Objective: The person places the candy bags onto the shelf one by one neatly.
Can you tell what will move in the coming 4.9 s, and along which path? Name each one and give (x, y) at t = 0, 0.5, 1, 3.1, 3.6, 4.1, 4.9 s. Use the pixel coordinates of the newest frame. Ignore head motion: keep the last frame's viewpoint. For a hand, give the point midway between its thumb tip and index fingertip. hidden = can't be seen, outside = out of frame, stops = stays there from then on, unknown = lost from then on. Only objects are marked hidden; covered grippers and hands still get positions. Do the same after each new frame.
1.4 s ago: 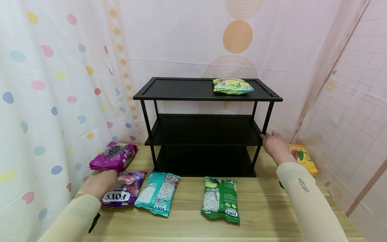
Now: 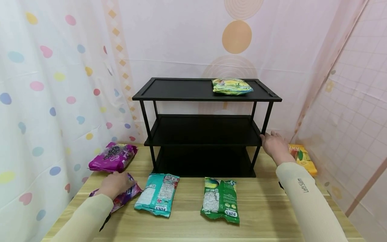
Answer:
purple Fox's berries candy bag: (123, 192) (119, 194) (118, 194) (120, 190) (121, 189) (120, 174) (120, 149)

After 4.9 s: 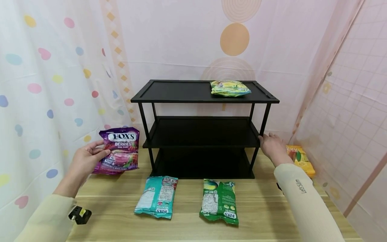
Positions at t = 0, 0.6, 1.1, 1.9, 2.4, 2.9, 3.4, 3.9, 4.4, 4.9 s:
purple Fox's berries candy bag: (119, 151) (111, 130) (102, 110) (116, 92) (143, 84) (167, 87) (171, 96) stops
left hand: (102, 145) (93, 126) (82, 107) (96, 88) (123, 80) (145, 83) (146, 87) (166, 94) (166, 105) (164, 105)
right hand: (251, 136) (251, 136) (249, 139) (237, 138) stops

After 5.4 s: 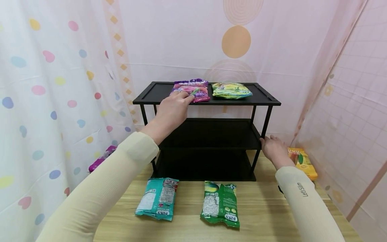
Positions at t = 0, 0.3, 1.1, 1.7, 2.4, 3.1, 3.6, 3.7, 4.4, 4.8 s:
left hand: (183, 101) (185, 102) (189, 104) (190, 105) (189, 105) (188, 106) (183, 106) (182, 107) (166, 112) (161, 118)

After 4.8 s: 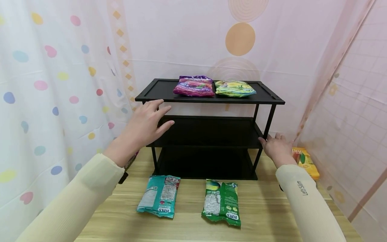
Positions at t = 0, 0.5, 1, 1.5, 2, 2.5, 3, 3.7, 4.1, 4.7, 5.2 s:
left hand: (164, 115) (156, 130) (151, 141) (143, 149) (142, 152) (140, 163) (141, 172) (139, 180) (139, 185) (141, 189) (142, 189)

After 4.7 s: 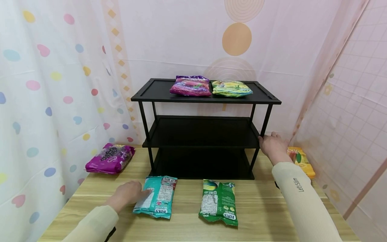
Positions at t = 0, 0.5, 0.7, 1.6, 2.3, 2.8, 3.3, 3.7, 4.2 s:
teal Fox's candy bag: (156, 196) (156, 197) (156, 197) (154, 195) (143, 192) (142, 192) (151, 190) (156, 191) (160, 196)
left hand: (137, 190) (138, 190) (139, 188) (135, 185) (128, 179) (134, 174) (146, 174) (155, 174) (165, 172)

